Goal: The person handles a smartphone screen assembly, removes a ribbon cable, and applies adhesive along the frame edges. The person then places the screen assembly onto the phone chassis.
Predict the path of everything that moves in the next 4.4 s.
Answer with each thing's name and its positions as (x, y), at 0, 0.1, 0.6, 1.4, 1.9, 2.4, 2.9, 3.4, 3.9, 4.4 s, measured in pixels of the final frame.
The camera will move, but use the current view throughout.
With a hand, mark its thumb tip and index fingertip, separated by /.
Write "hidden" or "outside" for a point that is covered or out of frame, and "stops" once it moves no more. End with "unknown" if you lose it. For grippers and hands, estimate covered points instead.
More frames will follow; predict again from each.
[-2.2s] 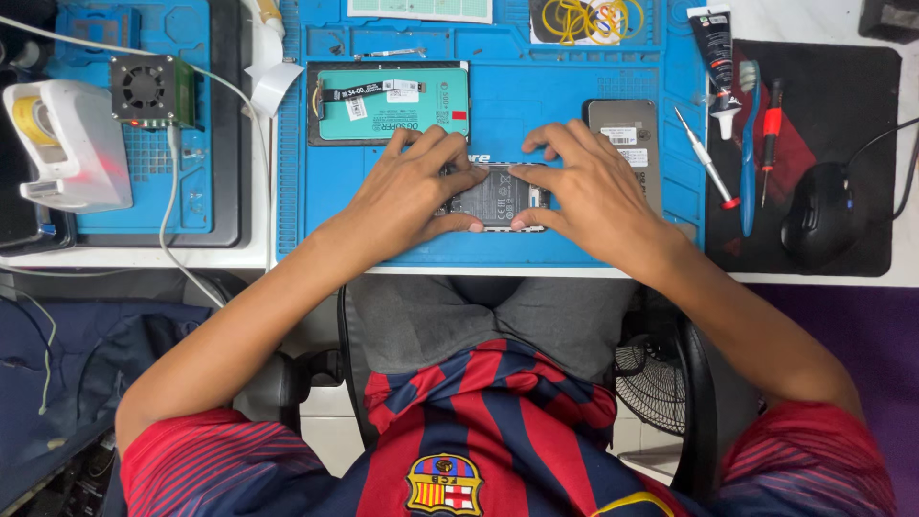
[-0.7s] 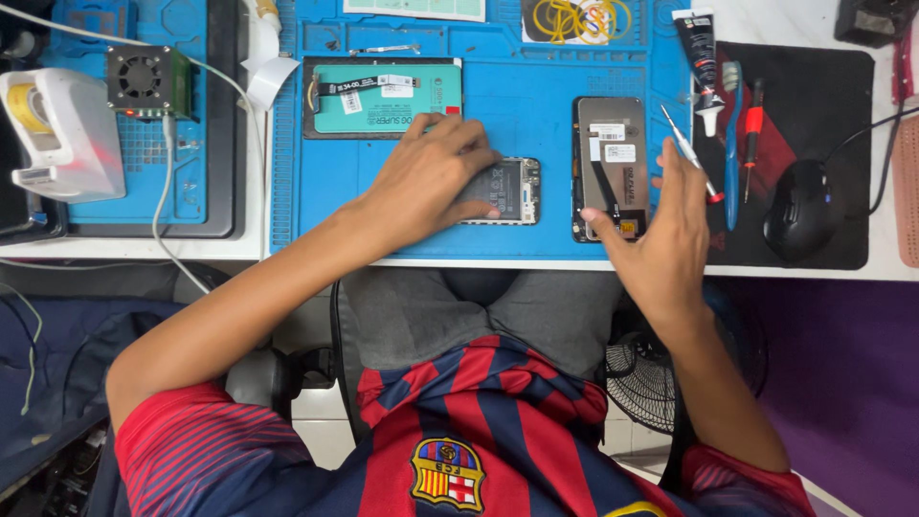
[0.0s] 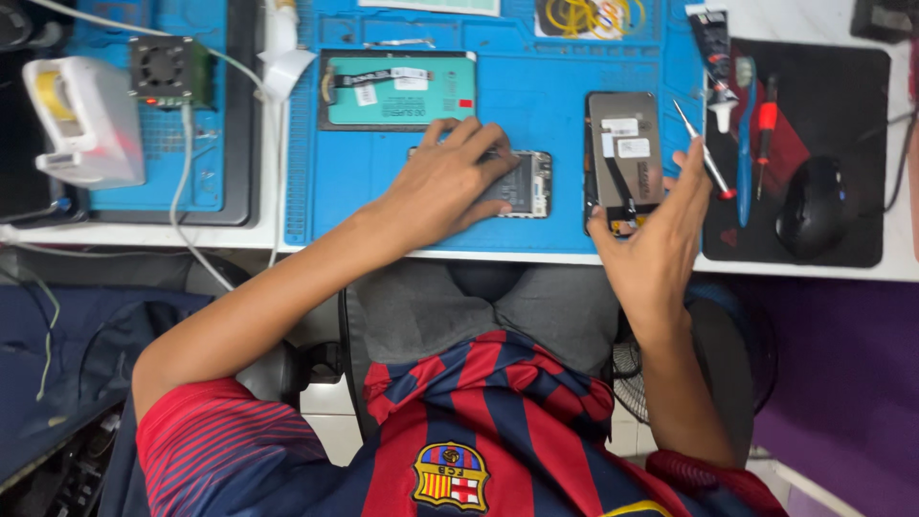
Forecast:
teal smartphone screen assembly with ribbon cable: (401, 90) (401, 90) (401, 90) (368, 102) (419, 13) (476, 12) (524, 11) (414, 24) (387, 73) (399, 42)
left hand: (500, 214)/(512, 160) (501, 215)/(513, 150) (326, 127)/outside (335, 156)/outside (408, 130)/outside (396, 108)/(381, 43) (400, 111)/(369, 20) (371, 113)/(331, 1) (328, 118)/(323, 19) (357, 103)/(322, 10)
right hand: (596, 212)/(702, 145) (594, 213)/(704, 137) (544, 171)/(616, 70) (423, 163)/(380, 31) (408, 126)/outside (423, 125)/outside (489, 100)/outside (416, 59)/outside (442, 75)/(459, 48) (463, 21)/(457, 5)

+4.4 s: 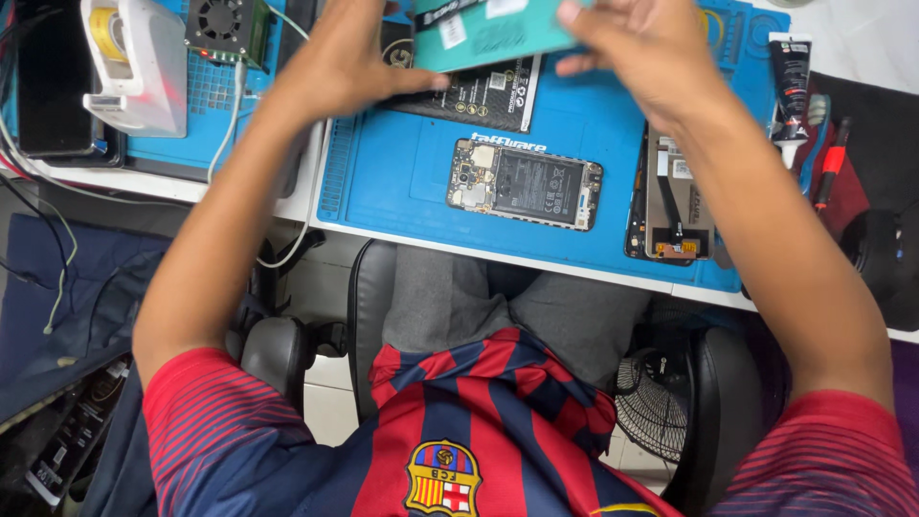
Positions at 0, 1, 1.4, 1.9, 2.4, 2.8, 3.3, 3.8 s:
teal smartphone screen assembly with ribbon cable: (491, 26) (574, 156) (561, 177) (559, 286) (573, 312) (583, 320) stops
left hand: (437, 83)/outside (596, 174)/(624, 108) (611, 126)/(613, 46) (610, 244)/(589, 121) (615, 286)/(596, 161) (621, 314)/(601, 184) (614, 320)/(601, 187) (613, 322)/(600, 191)
right hand: (570, 12)/outside (614, 145)/(595, 103) (630, 135)/(658, 118) (616, 167)/(638, 154) (619, 177)/(633, 158) (625, 200)/(642, 172) (624, 190)/(642, 170) (631, 190)/(648, 176)

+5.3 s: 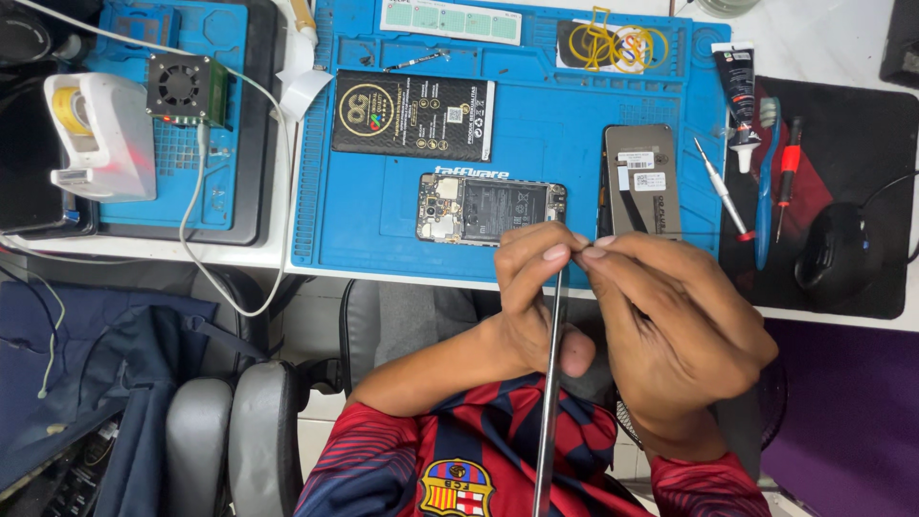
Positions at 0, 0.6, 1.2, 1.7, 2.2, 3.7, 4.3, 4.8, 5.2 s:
teal smartphone screen assembly with ribbon cable: (550, 385) (545, 384) (549, 384) (542, 385) (539, 383) (288, 125) (416, 126) (486, 144) (498, 162)
left hand: (580, 374)/(559, 249) (574, 371)/(558, 249) (573, 374)/(557, 252) (569, 373)/(550, 252) (570, 373)/(552, 245) (388, 138)/(350, 56) (472, 165)/(470, 121) (473, 179)/(486, 126) (449, 180)/(487, 132)
right hand: (590, 247)/(606, 240) (586, 248)/(603, 242) (583, 250)/(603, 247) (578, 251)/(600, 249) (579, 254)/(599, 249) (540, 109)/(524, 75) (515, 249)/(497, 253) (501, 235)/(510, 206) (531, 231)/(536, 193)

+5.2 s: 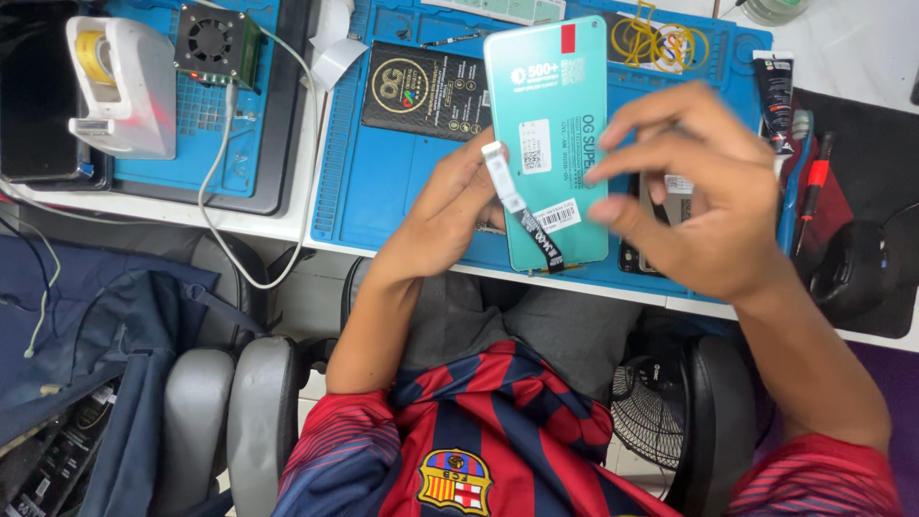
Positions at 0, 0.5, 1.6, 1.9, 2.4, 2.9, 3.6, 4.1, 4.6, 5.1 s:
teal smartphone screen assembly with ribbon cable: (547, 144) (555, 142) (602, 114) (561, 147) (538, 164) (535, 171) (554, 152) (572, 121) (556, 152) (560, 189)
left hand: (501, 155)/(536, 116) (532, 201)/(555, 126) (544, 207)/(524, 71) (529, 134)/(504, 30) (558, 175)/(543, 53) (564, 131)/(544, 69) (579, 120)/outside (551, 224)/(514, 9) (529, 100)/(535, 29) (531, 132)/(550, 79)
right hand: (585, 205)/(595, 167) (599, 184)/(609, 134) (622, 176)/(647, 129) (602, 201)/(615, 150) (575, 205)/(582, 157) (569, 207)/(575, 161) (584, 187)/(590, 142) (608, 158)/(616, 118) (597, 186)/(602, 145) (596, 218)/(593, 174)

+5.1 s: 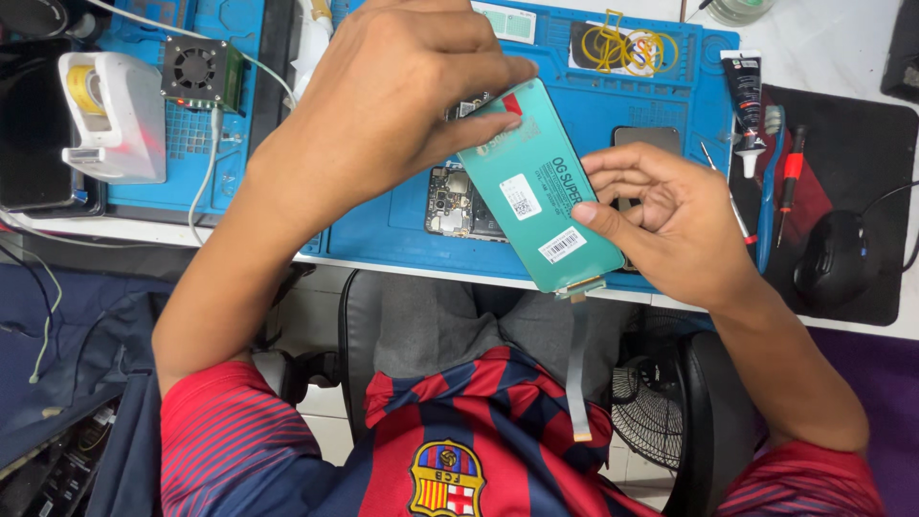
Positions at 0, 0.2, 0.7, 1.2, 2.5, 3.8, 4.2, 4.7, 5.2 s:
teal smartphone screen assembly with ribbon cable: (538, 187) (536, 186) (550, 137) (566, 106) (456, 76) (516, 130) stops
left hand: (503, 131)/(516, 77) (502, 115)/(508, 78) (555, 178)/(456, 10) (504, 231)/(487, 61) (430, 99)/(421, 44) (498, 216)/(483, 83) (508, 245)/(482, 88) stops
right hand: (579, 215)/(575, 172) (580, 211)/(574, 171) (596, 161)/(595, 121) (601, 123)/(600, 84) (501, 69)/(486, 38) (500, 174)/(510, 153) (502, 169)/(519, 147) (506, 158)/(519, 133) (500, 150)/(521, 128)

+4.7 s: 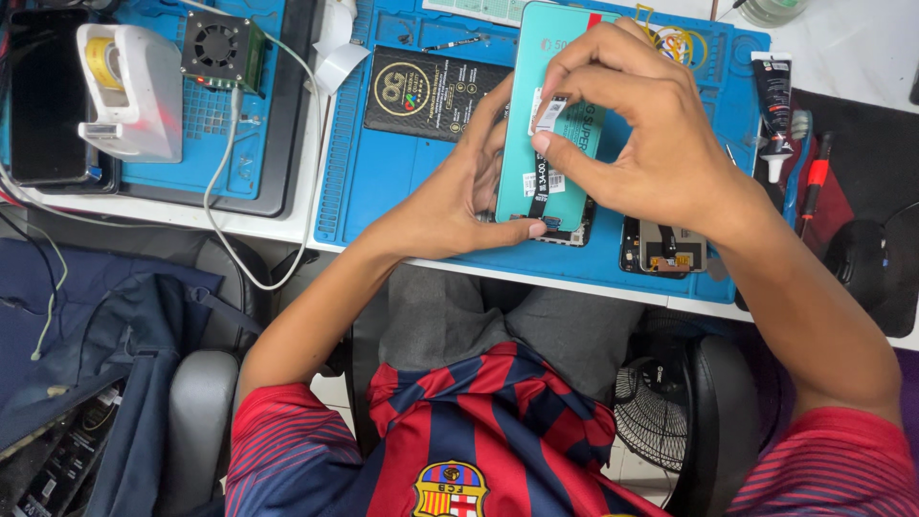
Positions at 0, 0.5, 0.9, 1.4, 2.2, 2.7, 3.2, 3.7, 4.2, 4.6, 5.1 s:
teal smartphone screen assembly with ribbon cable: (554, 118) (552, 122) (552, 123) (518, 117) (90, 291) outside outside outside outside outside outside
left hand: (538, 231)/(519, 76) (534, 230)/(521, 76) (535, 233)/(522, 77) (509, 224)/(481, 79) (205, 362)/(26, 257) outside outside outside outside outside outside
right hand: (540, 141)/(555, 117) (534, 134)/(556, 113) (531, 136)/(553, 116) (503, 126)/(516, 102) (88, 298)/(32, 283) outside outside outside outside outside outside

